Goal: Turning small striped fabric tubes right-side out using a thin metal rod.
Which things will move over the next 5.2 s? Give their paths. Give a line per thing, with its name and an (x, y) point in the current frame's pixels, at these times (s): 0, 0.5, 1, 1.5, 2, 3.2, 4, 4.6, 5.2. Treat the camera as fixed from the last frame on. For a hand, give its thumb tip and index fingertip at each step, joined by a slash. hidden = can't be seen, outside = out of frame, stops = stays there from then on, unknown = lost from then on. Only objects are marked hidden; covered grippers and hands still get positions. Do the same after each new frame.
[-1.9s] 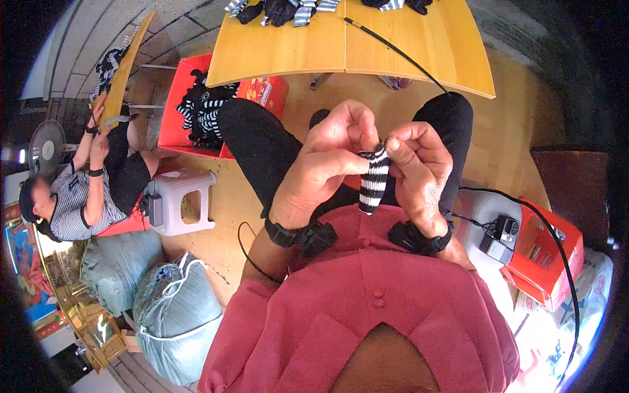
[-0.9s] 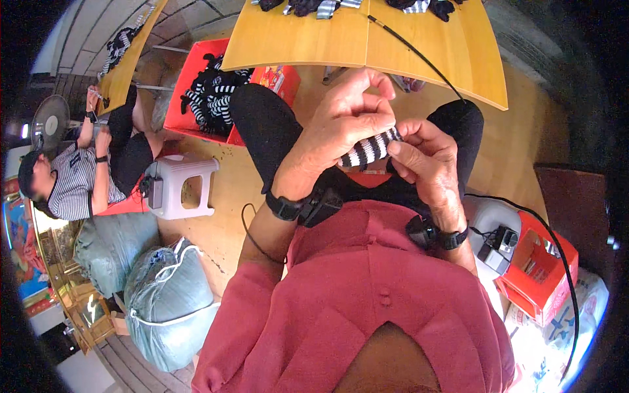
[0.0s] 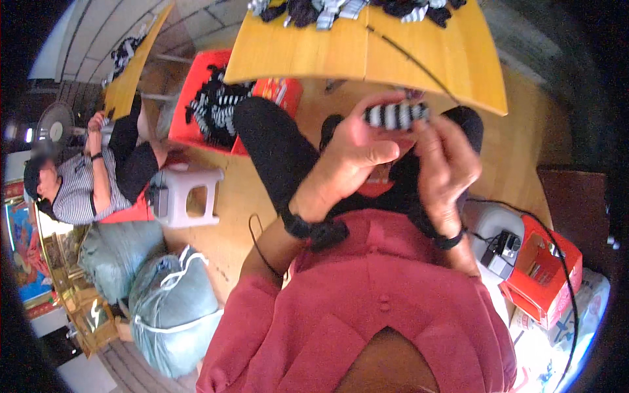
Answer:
striped fabric tube with black boot: (396, 116) (355, 105) (263, 86) (257, 85) (267, 95) (262, 91) (258, 104) (310, 143) (349, 149)
thin black metal rod: (417, 61) (417, 61) (401, 54) (348, 119) (345, 128) (331, 113) (358, 152) (366, 159) hidden
left hand: (388, 141)/(394, 92) (354, 78)/(369, 73) (232, 69)/(254, 68) (224, 67)/(240, 74) (233, 63)/(252, 76) (217, 41)/(233, 55) (256, 79)/(291, 117) (225, 71)/(256, 91) (355, 123)/(371, 164)
right hand: (424, 126)/(427, 120) (406, 125)/(405, 118) (440, 83)/(442, 79) (404, 155)/(399, 147) (398, 162)/(394, 151) (393, 161)/(385, 147) (383, 175)/(376, 165) (403, 197)/(398, 188) (408, 199)/(404, 197)

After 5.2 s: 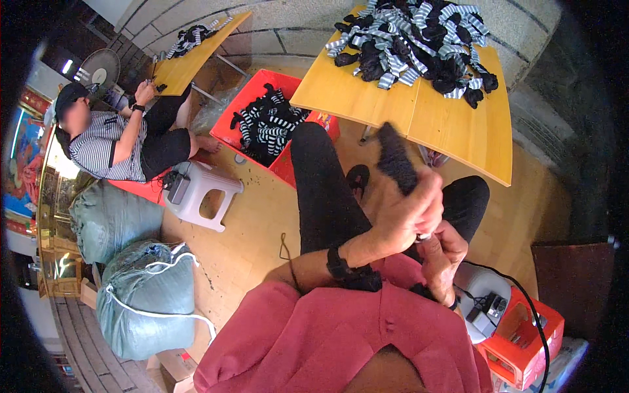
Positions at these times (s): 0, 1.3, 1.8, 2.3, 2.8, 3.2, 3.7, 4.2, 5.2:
striped fabric tube with black boot: (404, 177) (394, 166) (410, 165) (418, 167) (446, 180) (423, 181) (407, 164) (401, 182) (391, 170)
left hand: (413, 161)/(414, 191) (382, 133)/(400, 127) (413, 153)/(427, 157) (390, 114)/(411, 121) (445, 145)/(466, 150) (372, 138)/(422, 124) (364, 102)/(390, 111) (386, 134)/(402, 148) (363, 117)/(384, 122)
right hand: (425, 232)/(421, 231) (431, 233)/(429, 228) (430, 211)/(424, 213) (436, 198)/(425, 195) (449, 206)/(431, 201) (445, 220)/(434, 218) (442, 224)/(438, 215) (417, 220)/(408, 225) (427, 223)/(422, 221)

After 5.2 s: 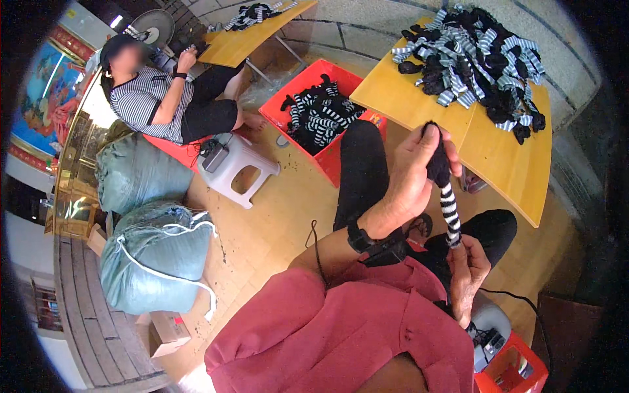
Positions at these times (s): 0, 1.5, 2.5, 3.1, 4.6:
striped fabric tube with black boot: (444, 185) (447, 185) (472, 182) (473, 190) (465, 187)
left hand: (430, 129)/(446, 138) (422, 131)/(423, 126) (448, 153)/(447, 130) (485, 188)/(491, 198) (442, 151)/(444, 142)
right hand: (460, 243)/(456, 240) (451, 248)/(447, 249) (462, 245)/(456, 247) stops

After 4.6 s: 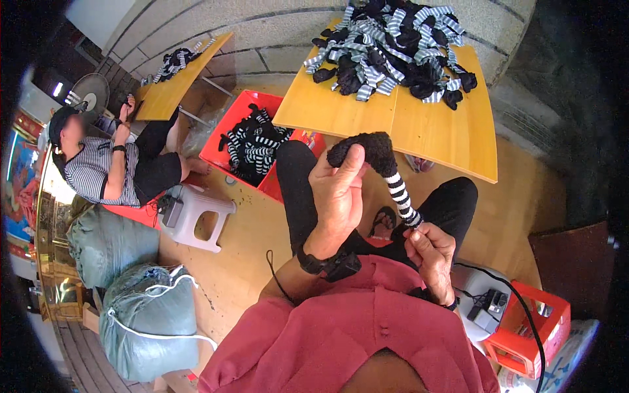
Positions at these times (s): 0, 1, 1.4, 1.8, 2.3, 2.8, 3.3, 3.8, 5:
striped fabric tube with black boot: (391, 177) (400, 169) (386, 170) (379, 181) (385, 184) (387, 172) (376, 180) (408, 199) (407, 193)
left hand: (355, 150)/(357, 140) (385, 176)/(378, 172) (364, 158)/(350, 141) (367, 161)/(351, 150) (353, 162)/(352, 152) (360, 164)/(342, 135) (365, 152)/(360, 145) (391, 179)/(398, 177) (401, 182)/(408, 177)
right hand: (415, 232)/(409, 237) (417, 228)/(409, 238) (411, 233)/(406, 237) (409, 236)/(406, 237) (415, 235)/(407, 242) (412, 231)/(406, 236) (414, 239)/(411, 238) (427, 243)/(420, 247) (424, 240)/(418, 243)

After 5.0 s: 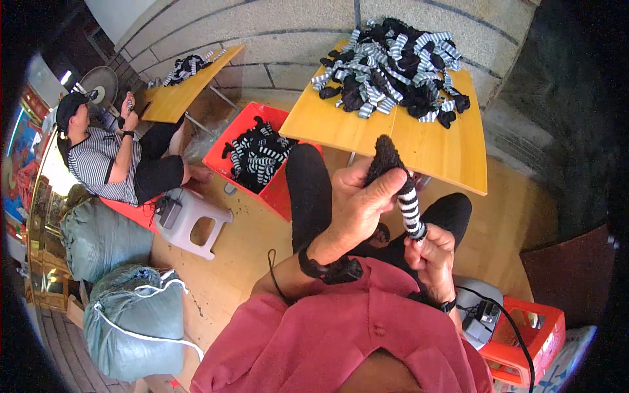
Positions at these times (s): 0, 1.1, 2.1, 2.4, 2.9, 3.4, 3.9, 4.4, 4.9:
striped fabric tube with black boot: (403, 186) (398, 191) (413, 177) (417, 172) (394, 180) (407, 197) (409, 188) (391, 195) (390, 175)
left hand: (398, 175)/(403, 174) (391, 169)/(388, 169) (375, 163)/(366, 150) (368, 165)/(353, 131) (365, 140)/(383, 131) (393, 167)/(409, 165) (393, 156)/(407, 149) (376, 147)/(397, 173) (361, 145)/(380, 137)
right hand: (418, 238)/(412, 242) (421, 239)/(418, 239) (428, 227)/(419, 230) (425, 228)/(417, 232) (414, 237)/(408, 239) (417, 244)/(405, 250) (415, 233)/(414, 234) (405, 239)/(396, 240) (413, 229)/(407, 229)

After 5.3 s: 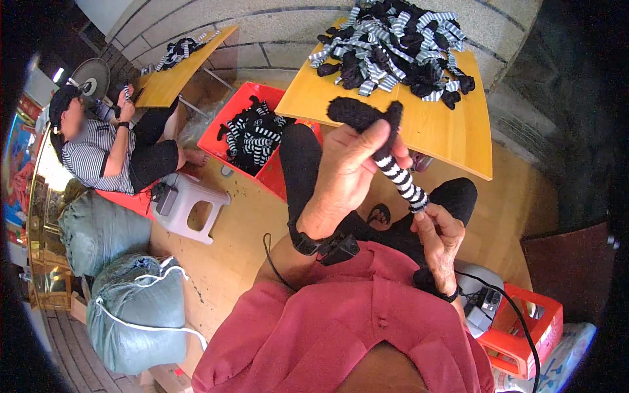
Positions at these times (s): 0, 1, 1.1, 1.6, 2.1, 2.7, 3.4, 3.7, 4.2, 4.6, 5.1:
striped fabric tube with black boot: (383, 157) (398, 184) (394, 175) (393, 184) (387, 180) (392, 182) (397, 180) (411, 178) (390, 169) (394, 179) (370, 167)
left hand: (378, 123)/(397, 134) (404, 152)/(410, 164) (425, 175)/(426, 188) (368, 129)/(372, 117) (340, 114)/(359, 116) (357, 132)/(382, 131) (378, 142)/(403, 152) (396, 132)/(402, 117) (352, 117)/(367, 123) (376, 137)/(385, 138) (354, 125)/(350, 121)
right hand: (420, 213)/(417, 214) (418, 217)/(421, 192) (414, 217)/(415, 192) (412, 219)/(406, 199) (414, 220)/(410, 200) (413, 224)/(408, 208) (415, 223)/(400, 212) (427, 223)/(406, 204) (412, 220)/(401, 213) (411, 221)/(397, 214) (405, 226)/(405, 199)

